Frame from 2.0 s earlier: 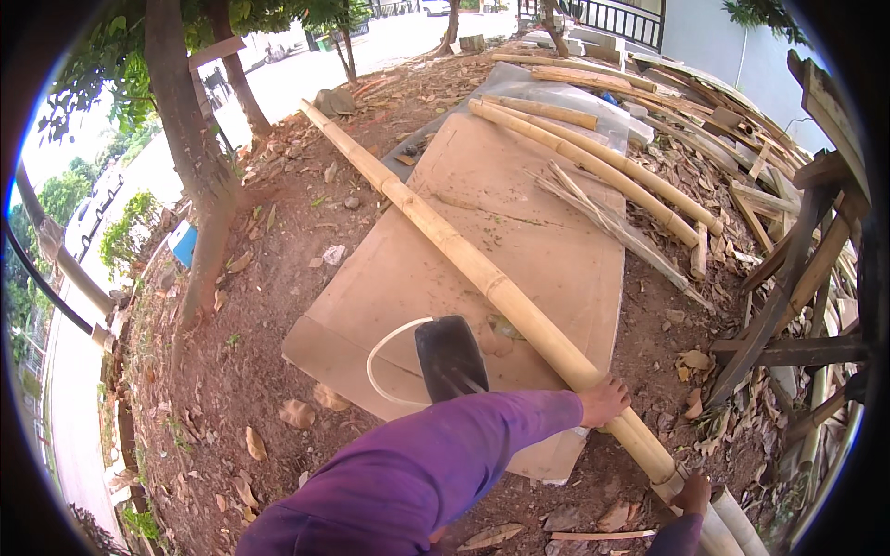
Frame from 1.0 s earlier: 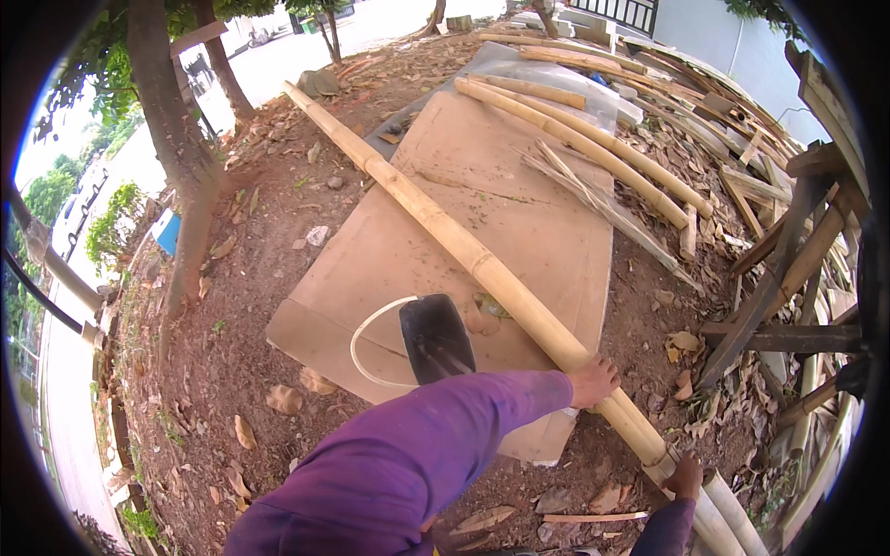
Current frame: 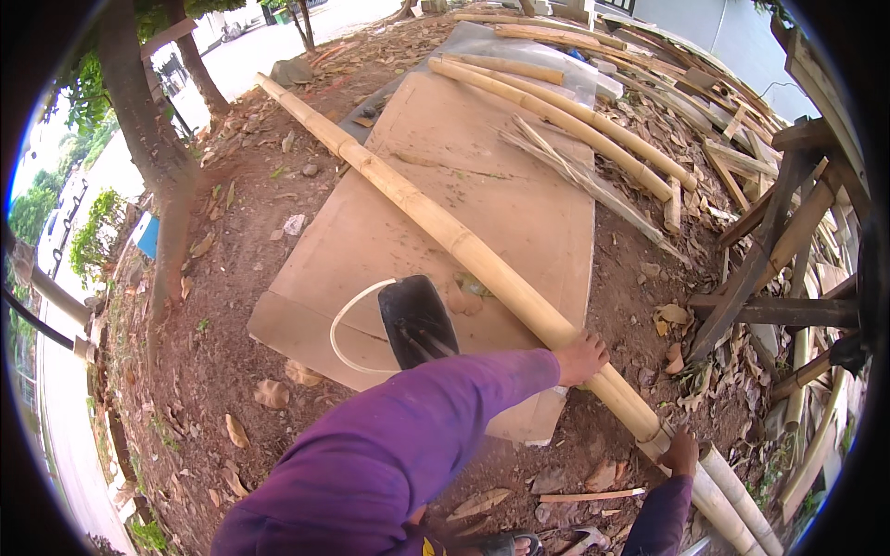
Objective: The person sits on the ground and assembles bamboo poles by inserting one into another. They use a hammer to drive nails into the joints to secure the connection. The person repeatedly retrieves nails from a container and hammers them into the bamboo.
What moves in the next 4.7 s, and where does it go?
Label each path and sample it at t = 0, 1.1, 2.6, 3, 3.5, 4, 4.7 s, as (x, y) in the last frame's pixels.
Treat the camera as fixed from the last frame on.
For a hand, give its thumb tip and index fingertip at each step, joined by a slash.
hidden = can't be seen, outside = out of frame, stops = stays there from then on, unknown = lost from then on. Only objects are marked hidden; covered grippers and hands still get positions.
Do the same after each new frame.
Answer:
long joined bamboo pole: (551, 327) (550, 332) (595, 377) (594, 376) (589, 375) (595, 377) (595, 378)

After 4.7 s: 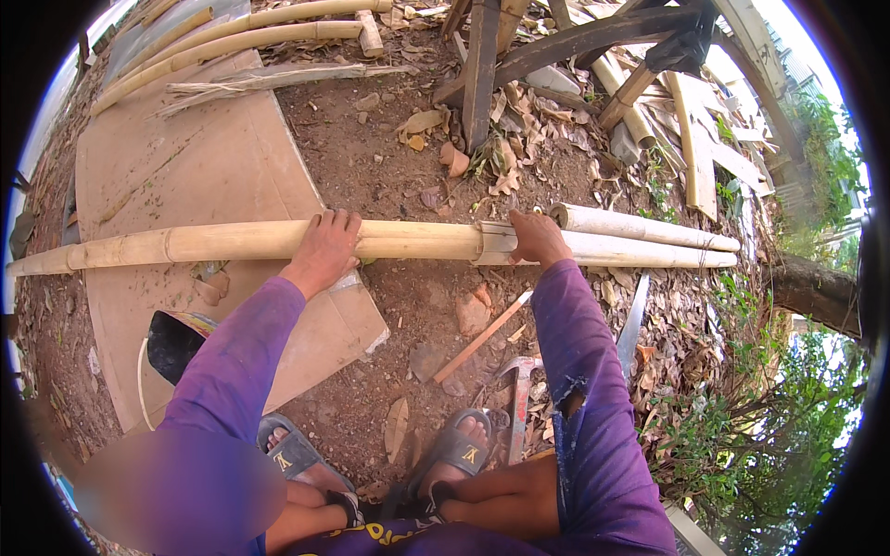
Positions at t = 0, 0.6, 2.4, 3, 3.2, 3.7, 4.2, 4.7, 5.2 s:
long joined bamboo pole: (382, 239) (383, 239) (383, 243) (384, 238) (384, 240) (387, 240) (389, 231) (402, 238) (417, 229)
left hand: (354, 265)/(354, 218) (354, 265)/(354, 218) (353, 269)/(353, 223) (354, 263)/(354, 219) (353, 264)/(354, 218) (352, 265)/(354, 217) (349, 253)/(346, 219) (370, 265)/(392, 214) (369, 249)/(388, 213)
right hand: (514, 260)/(516, 223) (515, 260)/(516, 224) (514, 264)/(517, 228) (515, 260)/(516, 225) (515, 256)/(515, 220) (573, 235)/(567, 226) (573, 227)/(571, 213) (543, 261)/(542, 223) (561, 270)/(565, 211)

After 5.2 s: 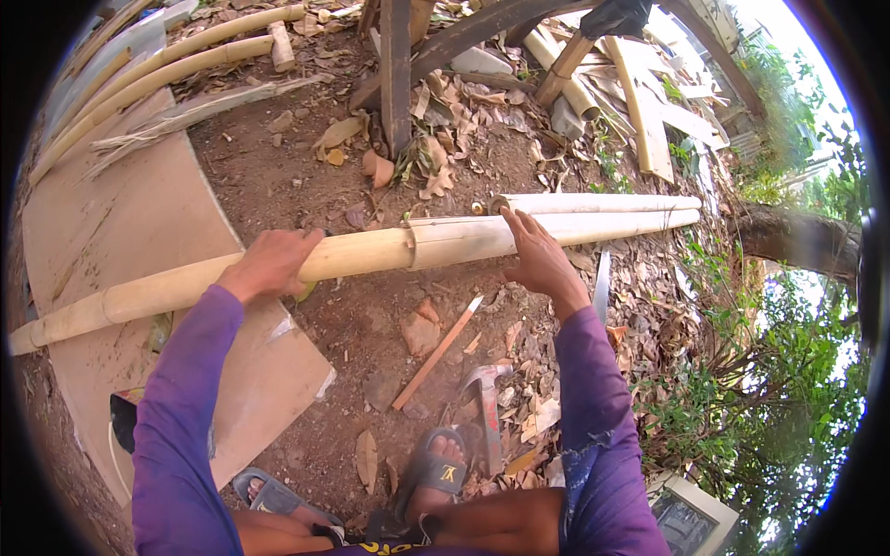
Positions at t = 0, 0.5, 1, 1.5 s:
long joined bamboo pole: (345, 254) (347, 257) (335, 273) (333, 262)
left hand: (301, 285)/(313, 242) (289, 286)/(308, 236) (276, 308)/(303, 251) (292, 296)/(314, 248)
right hand: (509, 269)/(506, 205) (459, 249)/(453, 216) (475, 267)/(460, 232) (471, 261)/(457, 217)

